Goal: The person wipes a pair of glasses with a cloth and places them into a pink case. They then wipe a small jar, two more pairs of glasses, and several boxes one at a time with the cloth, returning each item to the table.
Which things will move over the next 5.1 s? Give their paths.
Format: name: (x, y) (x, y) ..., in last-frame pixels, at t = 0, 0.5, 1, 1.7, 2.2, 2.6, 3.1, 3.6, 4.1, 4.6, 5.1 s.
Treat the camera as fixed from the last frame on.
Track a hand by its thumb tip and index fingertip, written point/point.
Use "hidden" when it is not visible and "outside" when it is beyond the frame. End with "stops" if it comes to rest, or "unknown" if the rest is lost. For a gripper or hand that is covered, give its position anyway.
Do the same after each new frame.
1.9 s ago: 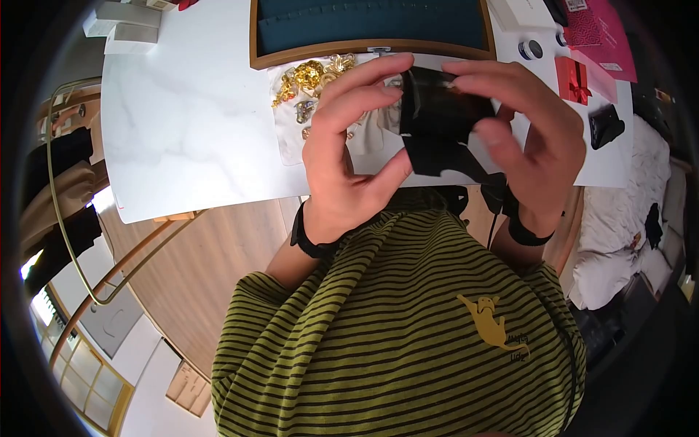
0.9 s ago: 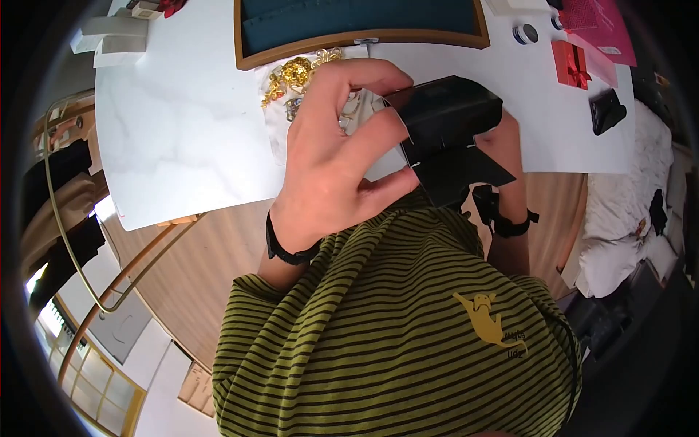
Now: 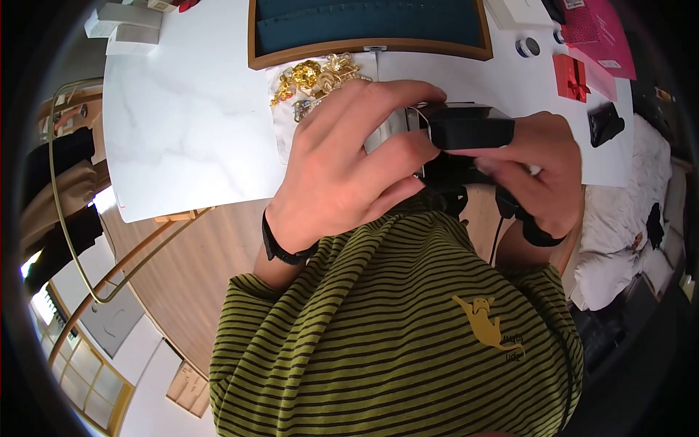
tall black box with gold logo: (453, 137) (452, 134) (448, 119) (423, 103) (433, 108) (432, 110) (435, 110) (436, 109) (425, 97) (441, 98) (427, 91)
small white wiping cloth: (533, 169) (523, 133) (517, 126) (493, 146) (513, 107) (511, 145) (516, 154) (521, 159) (510, 160) (518, 158) (560, 157)
left hand: (419, 173)/(420, 138) (433, 172)/(404, 133) (416, 133)/(401, 105) (422, 150)/(438, 79) (426, 140)/(378, 51) (441, 166)/(380, 78) (435, 170)/(426, 124) (434, 158)/(433, 125) (430, 144)/(434, 125) (435, 141)/(439, 120) (429, 134)/(432, 116)
right hand: (481, 163)/(471, 149) (473, 131)/(488, 119) (460, 121)/(492, 107) (438, 158)/(450, 111) (492, 108)/(484, 27) (459, 148)/(466, 113) (456, 154)/(459, 122) (463, 152)/(460, 125) (459, 136)/(455, 115) (505, 151)/(499, 152) (510, 132)/(515, 131)

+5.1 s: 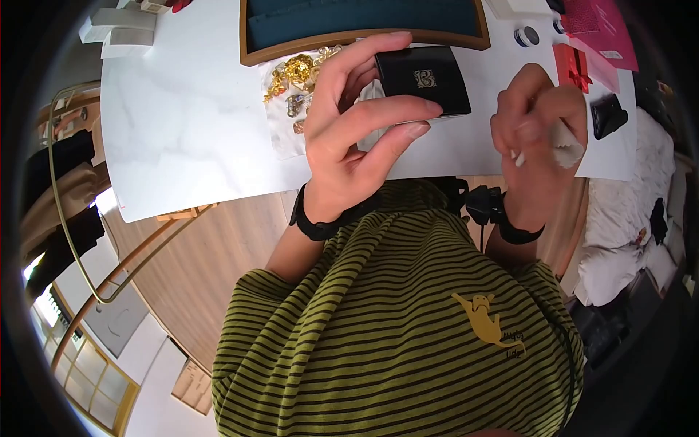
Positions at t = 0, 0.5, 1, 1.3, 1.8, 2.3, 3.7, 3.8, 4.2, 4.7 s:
tall black box with gold logo: (423, 81) (442, 107) (453, 190) (112, 96) (102, 87) (116, 54) outside stops
small white wiping cloth: (562, 147) (534, 140) (563, 121) (532, 111) (486, 103) (452, 108) stops
left hand: (423, 125)/(424, 106) (438, 151)/(418, 79) (390, 255)/(352, 132) (94, 127)/(55, 144) (85, 88)/(72, 108) (97, 54)/(77, 76) unknown
right hand: (508, 121)/(513, 119) (466, 128)/(484, 77) (521, 86)/(519, 80) (499, 89)/(491, 77) (458, 80)/(452, 75) (432, 88)/(428, 84) stops

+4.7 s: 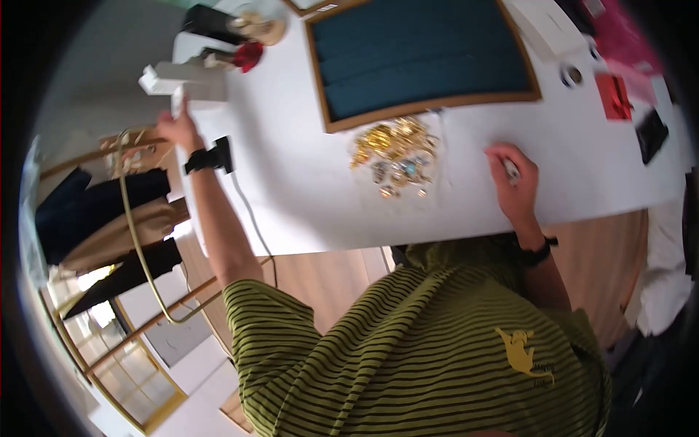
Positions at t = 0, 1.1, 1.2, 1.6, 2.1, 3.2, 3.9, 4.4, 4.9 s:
small white wiping cloth: (511, 169) (511, 172) (512, 173) (536, 214) (503, 215) (503, 216) (508, 204) (530, 195) (537, 210)
white box with gold logo: (199, 95) (241, 226) (275, 237) (457, 217) (493, 213) (496, 210) (499, 209) (491, 214) (491, 193)
left hand: (185, 96)/(171, 112) (221, 236)/(204, 219) (257, 252)/(233, 227) (475, 245)/(443, 199) (490, 237)/(481, 200) (490, 226)/(484, 189) (494, 221)/(485, 182) (492, 224)/(484, 189) (504, 221)/(483, 190)
right hand: (493, 157)/(490, 154) (490, 160)/(485, 157) (490, 159)/(485, 157) (549, 208)/(518, 189) (507, 221)/(497, 205) (495, 218)/(490, 206) (498, 209)/(493, 191) (522, 196)/(521, 182) (531, 218)/(528, 201)

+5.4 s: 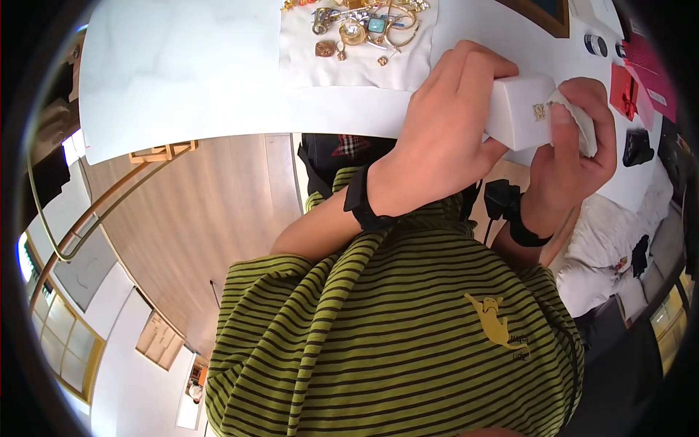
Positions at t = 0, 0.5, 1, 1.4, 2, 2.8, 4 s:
small white wiping cloth: (577, 122) (545, 163) (619, 170) (564, 157) (581, 162) (573, 164) (525, 121)
white box with gold logo: (522, 111) (509, 113) (492, 102) (500, 181) (501, 185) (480, 170) hidden
left hand: (495, 128)/(506, 78) (496, 133)/(513, 76) (532, 149)/(510, 68) (470, 86)/(502, 95) (430, 77)/(519, 104) (408, 62)/(512, 117) unknown
right hand: (552, 104)/(567, 88) (531, 144)/(543, 110) (583, 136)/(609, 121) (536, 153)/(568, 130) (552, 147)/(589, 125) (548, 145)/(576, 117) (526, 110)/(529, 98)

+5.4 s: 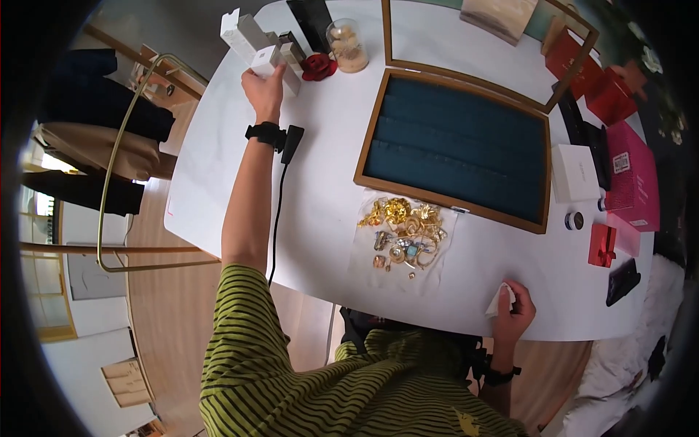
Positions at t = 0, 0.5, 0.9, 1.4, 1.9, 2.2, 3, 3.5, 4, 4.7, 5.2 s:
small white wiping cloth: (500, 299) (495, 301) (494, 301) (497, 302) (495, 303) (497, 300) (503, 309) (500, 307) (500, 303) (496, 306) (474, 331)
tall white box with open flap: (246, 35) (246, 35) (246, 35) (246, 35) (246, 35) (246, 35) (246, 35) (246, 35) (246, 35) (297, 254) (421, 312)
left hand: (285, 63)/(258, 71) (220, 66)/(228, 75) (202, 93)/(258, 88) (299, 138)/(352, 124) (242, 67)/(237, 72) (251, 44)/(225, 53) (224, 94)/(208, 92) (234, 69)/(218, 71) (252, 42)/(235, 45) (277, 266)/(254, 204) (416, 304)/(412, 281)
right hand: (504, 290)/(505, 284) (500, 290)/(501, 283) (499, 289)/(501, 283) (501, 291)/(503, 284) (500, 291)/(501, 285) (501, 290)/(502, 284) (506, 297)/(507, 291) (504, 296)/(504, 290) (506, 293)/(506, 287) (490, 303)/(495, 295) (467, 326)/(477, 317)

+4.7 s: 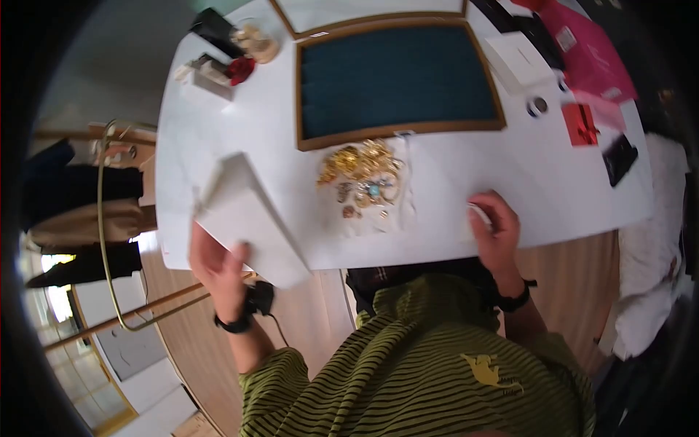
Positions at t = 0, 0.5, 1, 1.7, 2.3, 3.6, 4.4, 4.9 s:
small white wiping cloth: (478, 214) (455, 243) (420, 290) (433, 284) (473, 227) hidden (500, 229) hidden
tall white box with open flap: (249, 224) (399, 245) (397, 248) (410, 265) (424, 271) (434, 247) (437, 256) (490, 267)
left hand: (233, 240)/(205, 198) (379, 233)/(374, 215) (385, 240)/(387, 223) (389, 268)/(395, 233) (414, 288)/(415, 237) (435, 296)/(407, 215) (440, 296)/(418, 231) (476, 308)/(458, 251)
right hand: (471, 214)/(472, 202) (442, 240)/(449, 226) (411, 277)/(416, 271) (429, 275)/(426, 267) (470, 220)/(462, 206) (439, 284)/(443, 224) (477, 281)/(484, 193) (535, 278)/(546, 263)

